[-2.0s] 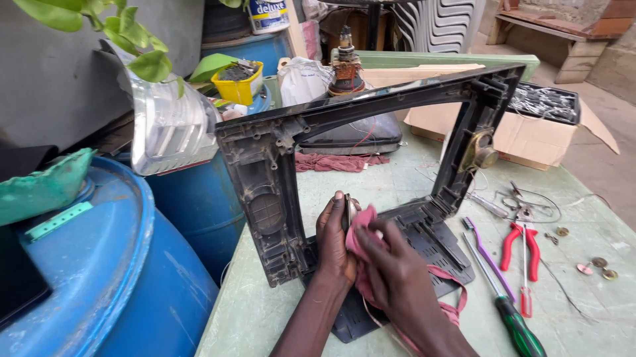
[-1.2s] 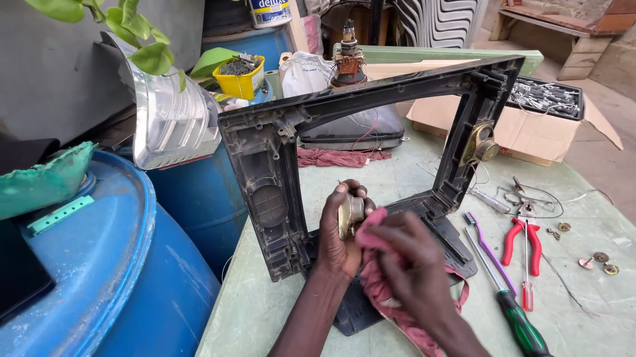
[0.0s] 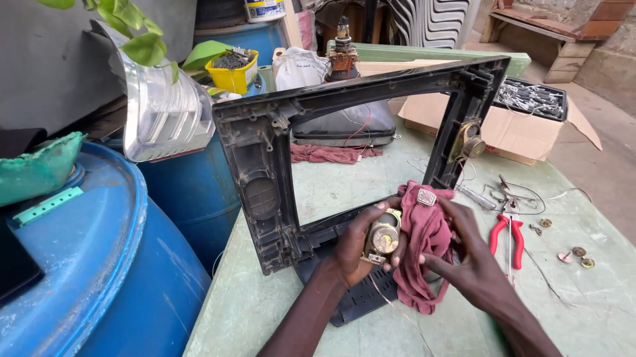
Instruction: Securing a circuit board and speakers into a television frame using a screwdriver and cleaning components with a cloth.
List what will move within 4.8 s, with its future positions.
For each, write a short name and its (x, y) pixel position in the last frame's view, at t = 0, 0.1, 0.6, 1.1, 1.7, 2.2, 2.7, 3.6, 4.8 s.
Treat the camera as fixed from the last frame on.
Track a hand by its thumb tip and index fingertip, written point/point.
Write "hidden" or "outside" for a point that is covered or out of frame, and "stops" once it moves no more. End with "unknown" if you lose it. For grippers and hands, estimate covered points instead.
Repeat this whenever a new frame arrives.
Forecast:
black plastic television frame: (348, 220) (348, 220) (348, 220) (348, 220) (348, 220) (348, 220) (348, 220) (378, 212) (369, 222)
small metal speaker: (383, 238) (386, 240) (361, 221) (351, 214) (342, 210) (339, 210) (341, 206) (319, 222) (290, 214)
pink cleaning cloth: (422, 238) (424, 244) (381, 266) (373, 155) (364, 176) stops
left hand: (387, 204)/(411, 207) (388, 206)/(415, 211) (346, 189)/(378, 198) (329, 186)/(359, 182) (316, 181)/(345, 178) (310, 180)/(344, 178) (317, 181)/(346, 174) (285, 249)/(254, 224) (270, 237)/(280, 203)
right hand: (421, 259)/(436, 198) (431, 250)/(429, 213) (398, 289)/(369, 262) (382, 135)/(396, 128) (373, 190)/(365, 193) (360, 207)/(348, 207) (347, 213)/(343, 186) (312, 246)/(324, 198) (285, 235)/(298, 189)

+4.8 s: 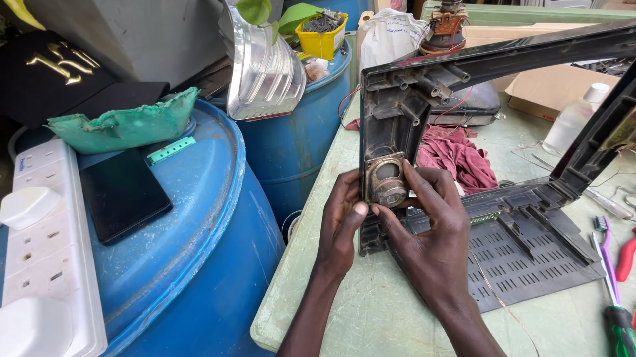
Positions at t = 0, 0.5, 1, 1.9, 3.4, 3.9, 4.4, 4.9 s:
black plastic television frame: (477, 203) (473, 204) (481, 205) (479, 200) (490, 201) (501, 204) (508, 198) (483, 201)
small metal speaker: (387, 182) (386, 181) (387, 181) (372, 158) (367, 154) (373, 157) (375, 156) (368, 157)
left hand: (366, 203)/(374, 170) (386, 186)/(387, 160) (391, 188)/(388, 162) (373, 158)/(366, 130) (377, 162)/(371, 151) (389, 164)/(382, 139) (391, 165)/(384, 141) (384, 167)/(374, 149)
right hand: (379, 204)/(400, 157) (382, 203)/(400, 157) (377, 214)/(402, 158) (383, 179)/(384, 150) (383, 172)/(382, 168) outside outside outside

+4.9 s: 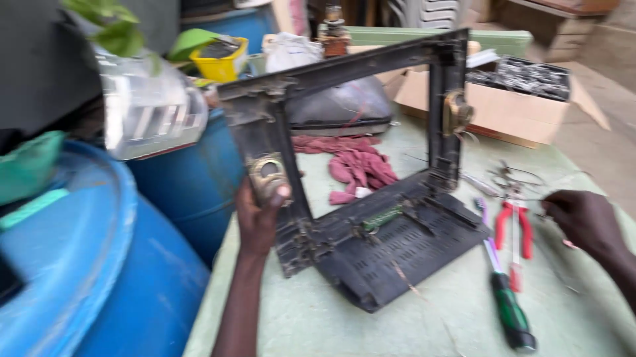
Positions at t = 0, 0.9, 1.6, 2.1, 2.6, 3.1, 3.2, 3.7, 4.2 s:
black plastic television frame: (376, 205) (372, 207) (365, 211) (360, 214) (363, 212) (362, 213) (362, 213) (372, 212) (373, 216)
small metal speaker: (269, 178) (244, 195) (237, 200) (235, 203) (234, 203) (230, 204) (229, 205) (240, 201) (251, 202)
left hand: (285, 187)/(275, 169) (289, 199)/(283, 179) (284, 199)/(280, 180) (283, 201)/(280, 180) (285, 202)/(278, 180) (281, 201)/(277, 182) (281, 200)/(277, 180) (286, 202)/(281, 179) (290, 201)/(284, 175)
right hand: (548, 207)/(543, 204) (287, 168)/(284, 159) (284, 163)/(284, 166) (286, 162)/(287, 176) (288, 168)/(284, 172) (283, 160)/(289, 176) (289, 157)/(289, 178) (280, 164)/(294, 179) (426, 329)/(434, 305)

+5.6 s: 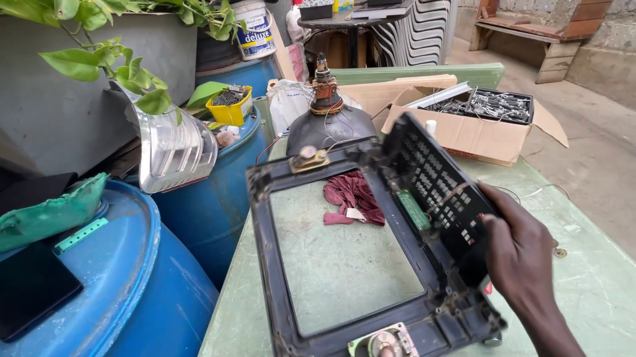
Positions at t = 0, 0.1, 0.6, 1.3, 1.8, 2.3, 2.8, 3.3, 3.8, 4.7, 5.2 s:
black plastic television frame: (397, 213) (386, 213) (347, 234) (341, 230) (338, 229) (325, 217) (321, 207) stops
small metal speaker: (384, 344) (384, 344) (384, 344) (384, 344) (411, 270) (409, 240) (403, 213) (406, 216) (410, 220) (411, 220) (411, 232)
right hand: (491, 218)/(475, 186) (468, 199)/(450, 171) (406, 198)/(384, 182) (386, 181)/(380, 166) (424, 311)/(421, 282) (424, 261)/(412, 239) (414, 238)/(403, 214) (408, 242)/(406, 242) (403, 236)/(408, 235) (410, 228)/(410, 229) (468, 203)/(469, 203)

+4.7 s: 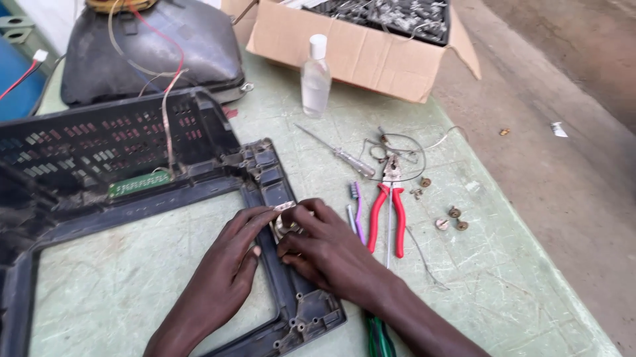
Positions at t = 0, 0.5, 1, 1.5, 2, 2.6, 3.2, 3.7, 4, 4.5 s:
small screw: hidden hidden (412, 195) (388, 197) (306, 248) (304, 249) (300, 251) stops
left hand: (254, 250)/(281, 210) (258, 257)/(280, 215) (258, 258)/(277, 215) (256, 263)/(270, 214) (288, 248)/(281, 216) stops
right hand: (279, 254)/(281, 250) (367, 202)/(368, 199) (416, 199)/(410, 195) (394, 200)/(387, 207) (308, 246)/(308, 248) (304, 247)/(306, 251) (302, 252)/(308, 252) (302, 251)/(301, 249) (302, 256)/(305, 247) (303, 253)/(308, 250)

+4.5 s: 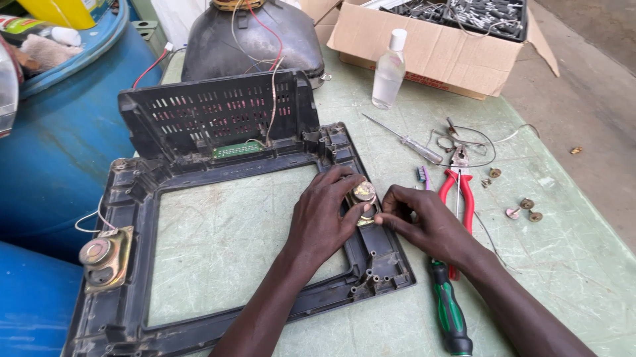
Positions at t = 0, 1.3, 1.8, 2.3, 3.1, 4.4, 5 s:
small screw: hidden (485, 183) (485, 188) (451, 174) (322, 166) (345, 185) hidden
left hand: (367, 207)/(364, 180) (365, 213)/(360, 168) (356, 205)/(356, 170) (343, 199)/(346, 173) (315, 168)/(319, 167) (322, 203)/(331, 191) (318, 200)/(329, 190)
right hand: (379, 218)/(384, 216) (492, 175)/(489, 180) (492, 190)/(492, 197) (455, 176)/(456, 186) (326, 171)/(320, 164) (344, 186)/(344, 183) (345, 184)/(347, 180)

